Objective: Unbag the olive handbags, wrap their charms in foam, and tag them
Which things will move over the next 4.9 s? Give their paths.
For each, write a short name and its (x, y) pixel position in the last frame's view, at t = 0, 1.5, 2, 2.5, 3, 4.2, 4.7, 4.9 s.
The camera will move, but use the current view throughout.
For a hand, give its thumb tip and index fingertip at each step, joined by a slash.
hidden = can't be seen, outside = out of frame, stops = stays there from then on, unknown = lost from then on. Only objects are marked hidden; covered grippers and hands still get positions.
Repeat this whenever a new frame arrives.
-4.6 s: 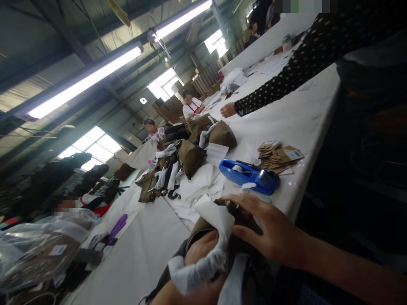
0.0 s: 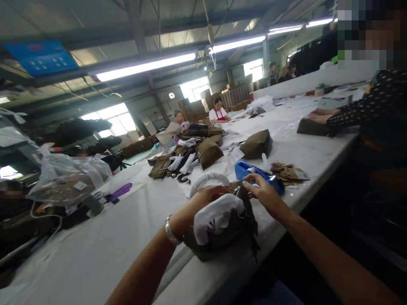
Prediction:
olive handbag with white-wrapped handles: (221, 225) (215, 229) (210, 230) (209, 235) (206, 245) (209, 225) (209, 218) (209, 215)
left hand: (233, 201)/(238, 201) (169, 219)/(159, 236) (182, 223)/(179, 205) (192, 228)/(200, 220) (173, 216)/(182, 248) unknown
right hand: (243, 182)/(245, 180) (247, 177)/(246, 175) (245, 194)/(250, 175) (236, 214)/(225, 209) (224, 200)/(231, 216) (216, 228)/(207, 203) (217, 180)/(220, 182) (215, 180)/(222, 185)

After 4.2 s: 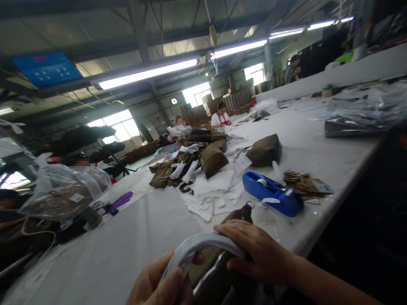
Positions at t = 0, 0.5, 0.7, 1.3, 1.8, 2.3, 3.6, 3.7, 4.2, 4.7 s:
olive handbag with white-wrapped handles: (219, 267) (219, 256) (219, 252) (218, 240) (234, 271) (239, 289) (238, 295) (239, 295) (239, 302) (235, 297)
white notched handle tie strip: hidden hidden hidden (261, 212) (290, 220) (251, 222) (235, 221) (236, 222) (238, 226) (226, 223)
right hand: (229, 271)/(216, 232) (224, 193)/(227, 194) (222, 192)/(230, 198) (256, 218)/(255, 219) (291, 215)/(281, 218) (248, 230)/(251, 238) (242, 221)/(243, 228) (243, 223)/(245, 231) (233, 226)/(230, 227) (237, 219)/(228, 220)

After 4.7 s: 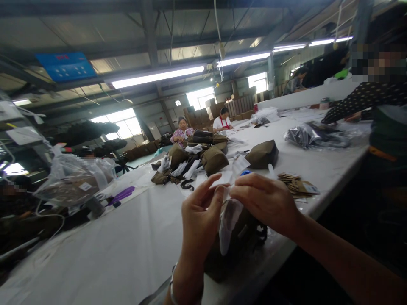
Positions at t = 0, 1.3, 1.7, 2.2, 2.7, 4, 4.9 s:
olive handbag with white-wrapped handles: (230, 240) (218, 225) (216, 223) (208, 210) (206, 205) stops
white notched handle tie strip: (226, 195) (211, 185) stops
left hand: (226, 186)/(220, 175) (249, 229)/(253, 222) (256, 226)/(247, 213) (231, 208)/(224, 204) (230, 209)/(222, 202) (240, 215)/(246, 223) (232, 211)/(237, 220)
right hand: (234, 191)/(227, 195) (259, 214)/(259, 209) (260, 223)/(253, 213) (267, 211)/(262, 208) (257, 204)/(255, 207) (247, 220)/(238, 211) (254, 193)/(251, 194)

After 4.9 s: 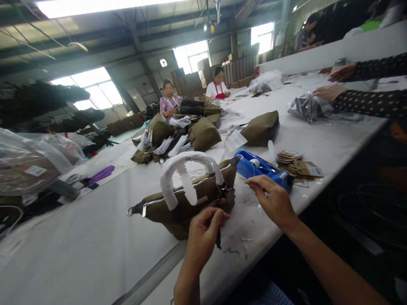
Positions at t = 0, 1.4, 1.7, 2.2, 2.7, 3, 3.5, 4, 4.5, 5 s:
olive handbag with white-wrapped handles: (186, 203) (187, 204) (187, 202) (185, 204) (186, 203) (186, 203) (185, 212) (184, 210) stops
small clear film piece: hidden hidden hidden hidden hidden hidden (253, 197) (241, 187) (239, 196) hidden
left hand: (222, 210)/(227, 219) (211, 206)/(213, 199) (210, 206)/(213, 198) (209, 205)/(212, 198) (210, 198)/(210, 186) (208, 192)/(213, 189) (216, 192)/(217, 195) (238, 198)/(243, 199) (235, 199)/(240, 199) (231, 201)/(236, 204)
right hand: (252, 183)/(247, 184) (242, 187)/(236, 188) (240, 188)/(234, 189) (244, 190)/(238, 191) (237, 188)/(230, 189) (236, 189)/(230, 189) (257, 192)/(254, 193) (245, 196)/(243, 191) (241, 196)/(239, 194) (242, 197)/(234, 199)

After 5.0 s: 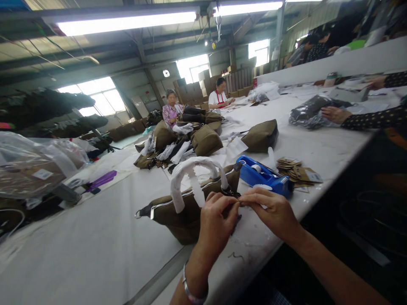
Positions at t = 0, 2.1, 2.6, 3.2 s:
olive handbag with white-wrapped handles: (191, 210) (192, 207) (193, 204) (194, 201)
white foam pouch: (236, 147) (243, 223) (242, 237) (254, 219)
left hand: (236, 203)/(240, 206) (228, 215)/(234, 206) unknown
right hand: (246, 200)/(239, 201) (236, 195)/(235, 196) (240, 205)/(238, 206) (262, 199)/(261, 201)

